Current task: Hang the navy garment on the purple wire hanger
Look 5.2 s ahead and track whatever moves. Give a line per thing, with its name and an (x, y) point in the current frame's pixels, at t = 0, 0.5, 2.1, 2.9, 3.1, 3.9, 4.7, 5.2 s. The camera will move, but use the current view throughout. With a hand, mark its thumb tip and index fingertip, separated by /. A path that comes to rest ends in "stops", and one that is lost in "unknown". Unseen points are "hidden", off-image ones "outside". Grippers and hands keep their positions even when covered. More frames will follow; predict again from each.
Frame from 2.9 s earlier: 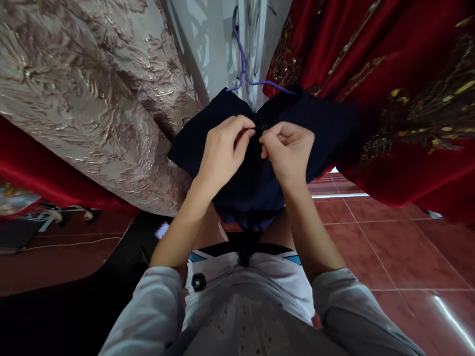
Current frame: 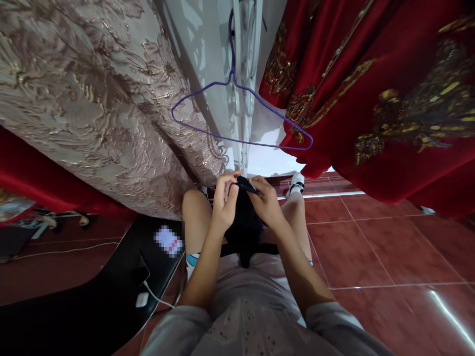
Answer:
navy garment: (245, 213) (249, 183) (241, 192) (256, 163) (257, 160) (233, 173) (225, 201) (256, 155)
purple wire hanger: (235, 87) (235, 87) (242, 87) (238, 87) (241, 84) (188, 104) (204, 163) (272, 58)
right hand: (246, 187)/(240, 191) (262, 126)/(252, 132) (280, 171)/(283, 145) unknown

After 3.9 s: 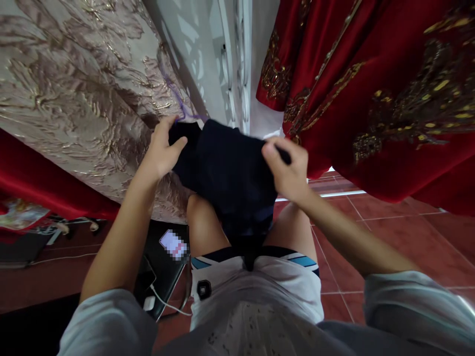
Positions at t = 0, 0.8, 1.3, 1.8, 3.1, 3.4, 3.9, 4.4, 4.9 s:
navy garment: (232, 176) (225, 203) (253, 157) (241, 144) (246, 163) (257, 173) (252, 163) (250, 167) (249, 159)
purple wire hanger: (186, 113) (203, 167) (263, 65) (247, 38) (248, 40) (250, 81) (252, 92) stops
left hand: (188, 135)/(186, 127) (229, 170)/(237, 158) (182, 142)/(188, 147) (185, 149)/(187, 139) (203, 168)/(193, 156) (207, 180)/(202, 170) (226, 195)/(213, 183) (214, 194)/(196, 185) (247, 197)/(247, 202)
right hand: (264, 144)/(260, 151) (282, 156)/(285, 165) (372, 101)/(373, 130) (363, 81)/(363, 124) (359, 87)/(355, 131) (359, 108)/(354, 129) (259, 184)/(265, 189) (248, 199)/(254, 210) (251, 174)/(251, 186)

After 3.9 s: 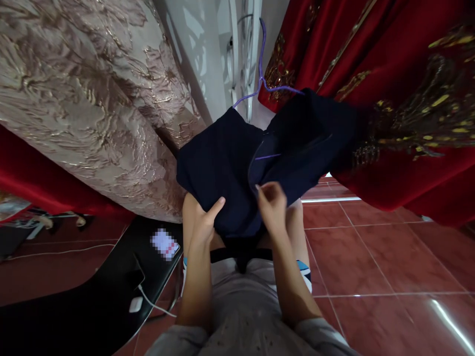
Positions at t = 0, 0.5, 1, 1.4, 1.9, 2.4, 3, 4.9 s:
navy garment: (252, 166) (250, 171) (249, 163) (253, 164) (253, 157) (271, 160) (245, 228) (255, 173)
left hand: (224, 198)/(211, 185) (212, 196)/(194, 186) (245, 201)/(244, 206) (251, 180)/(250, 169) (230, 132)/(224, 129) (202, 174)/(205, 176) (254, 197)/(255, 198) (209, 118)/(210, 104)
right hand: (259, 188)/(264, 193) (246, 202)/(251, 215) (251, 178)/(250, 190) (255, 135)/(254, 154) (252, 161)/(256, 174) (256, 192)/(256, 201) (245, 205)/(241, 197) unknown

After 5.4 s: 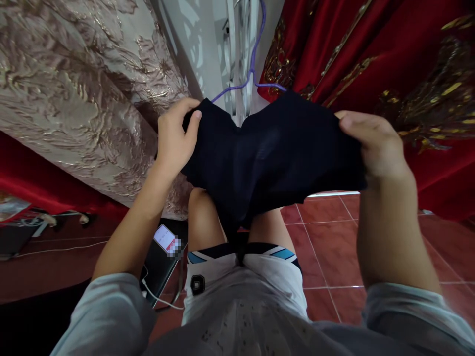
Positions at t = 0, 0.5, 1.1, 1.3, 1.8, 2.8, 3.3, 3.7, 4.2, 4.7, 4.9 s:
navy garment: (260, 158) (226, 201) (229, 177) (239, 158) (246, 150) (248, 162) (247, 151) (249, 167) (243, 162) (249, 191) (241, 223)
purple wire hanger: (252, 81) (193, 125) (196, 106) (206, 78) (227, 59) (226, 87) stops
left hand: (203, 114)/(205, 108) (209, 128)/(239, 128) (187, 114)/(178, 105) (208, 143)/(213, 130) (221, 165)/(223, 154) (235, 200)/(224, 194) (242, 193)/(241, 196) (238, 165)/(242, 160) (170, 116)/(174, 121) (212, 186)/(214, 188) (235, 190)/(235, 189)
right hand: (343, 114)/(323, 130) (253, 221)/(244, 214) (287, 114)/(289, 128) (306, 70)/(310, 93) (351, 70)/(338, 100) (242, 191)/(245, 208) (245, 157)/(243, 172) (249, 116)/(245, 139) (241, 167)/(238, 179) (252, 190)/(251, 200) (235, 205)/(235, 195)

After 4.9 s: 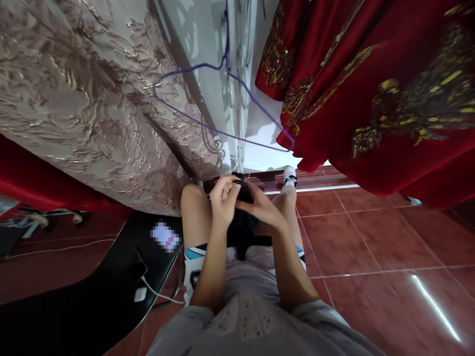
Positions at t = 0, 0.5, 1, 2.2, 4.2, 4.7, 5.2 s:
navy garment: (242, 216) (245, 182) (236, 182) (232, 162) (251, 150) (247, 173) (208, 231)
purple wire hanger: (225, 75) (225, 75) (225, 75) (225, 75) (229, 73) (189, 100) (236, 150)
left hand: (235, 183)/(234, 182) (229, 202)/(223, 206) (186, 177)/(179, 185) (168, 127)/(162, 136) (179, 111)/(181, 112) (192, 115)/(194, 119) (265, 140)/(259, 143)
right hand: (235, 199)/(234, 188) (252, 133)/(246, 130) (261, 142)/(260, 145) (275, 133)/(291, 142) unknown

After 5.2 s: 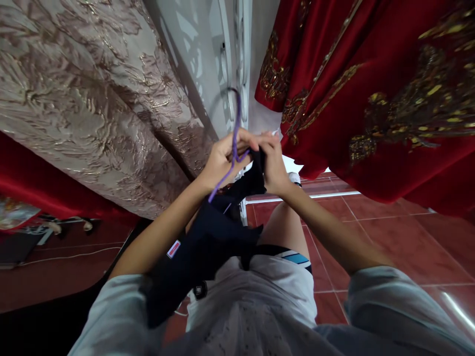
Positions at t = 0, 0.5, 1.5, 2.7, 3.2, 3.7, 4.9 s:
navy garment: (208, 237) (240, 141) (240, 163) (249, 161) (242, 156) (265, 159) (238, 190)
purple wire hanger: (235, 160) (259, 45) (252, 93) stops
left hand: (259, 152)/(255, 154) (179, 151)/(191, 142) unknown
right hand: (241, 182)/(253, 138) (279, 120)/(309, 65) (243, 185)/(251, 190) (252, 133)/(255, 147) (244, 170)/(248, 177) (266, 195)/(266, 199) (249, 142)/(247, 146)

